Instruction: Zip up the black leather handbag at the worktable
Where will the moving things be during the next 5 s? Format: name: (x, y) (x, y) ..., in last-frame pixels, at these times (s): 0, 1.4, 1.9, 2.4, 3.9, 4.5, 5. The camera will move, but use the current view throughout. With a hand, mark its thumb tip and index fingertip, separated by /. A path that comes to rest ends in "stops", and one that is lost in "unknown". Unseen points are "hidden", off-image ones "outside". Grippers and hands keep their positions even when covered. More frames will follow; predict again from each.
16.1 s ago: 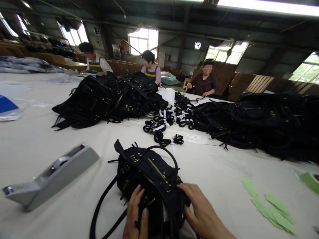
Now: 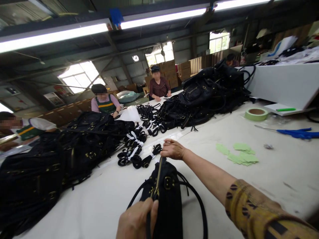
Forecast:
black leather handbag with gold zipper: (163, 199) (165, 209) (159, 210) (148, 224) (154, 207) (181, 190) (161, 190)
left hand: (153, 204)/(149, 219) (155, 206)/(150, 220) (146, 191)/(146, 209) (134, 191)/(141, 174) (159, 225)/(155, 209) (172, 177)/(170, 176) (143, 153)/(146, 155)
right hand: (163, 152)/(163, 155) (157, 192)/(158, 188) (157, 199)/(152, 188) (151, 193)/(152, 187) (154, 199)/(158, 193) (158, 155)/(160, 156) (149, 161)/(150, 165)

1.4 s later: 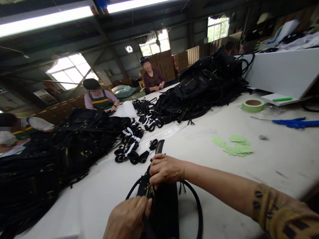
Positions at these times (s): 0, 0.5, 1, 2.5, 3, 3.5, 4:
black leather handbag with gold zipper: (160, 202) (154, 204) (144, 217) (150, 201) (176, 184) (156, 186) (156, 188)
left hand: (149, 201)/(145, 214) (141, 187)/(141, 203) (127, 188)/(134, 171) (156, 217)/(152, 202) (166, 172)/(165, 171) (135, 150)/(141, 151) (140, 152)/(144, 157)
right hand: (153, 187)/(154, 182) (152, 193)/(147, 184) (147, 188)/(147, 182) (150, 194)/(153, 187) (152, 150)/(155, 152) (142, 158)/(143, 162) (148, 163)/(148, 164)

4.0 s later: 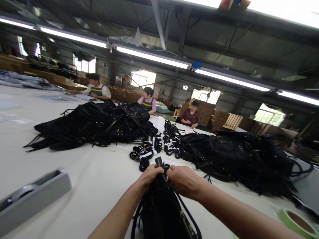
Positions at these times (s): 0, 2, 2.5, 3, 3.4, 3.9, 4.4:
black leather handbag with gold zipper: (162, 209) (166, 198) (172, 202) (167, 206) (164, 206) (160, 203) (160, 201)
right hand: (171, 180)/(170, 181) (175, 230)/(178, 235) (179, 227)/outside (173, 195)/(169, 193) (167, 193)/(164, 186) (166, 189)/(166, 188) (174, 197)/(173, 197)

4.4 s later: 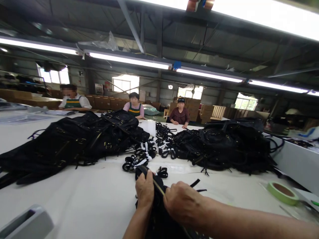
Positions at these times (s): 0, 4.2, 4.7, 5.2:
black leather handbag with gold zipper: (160, 214) (187, 216) (183, 218) (179, 223)
right hand: (175, 205)/(173, 205) outside outside outside

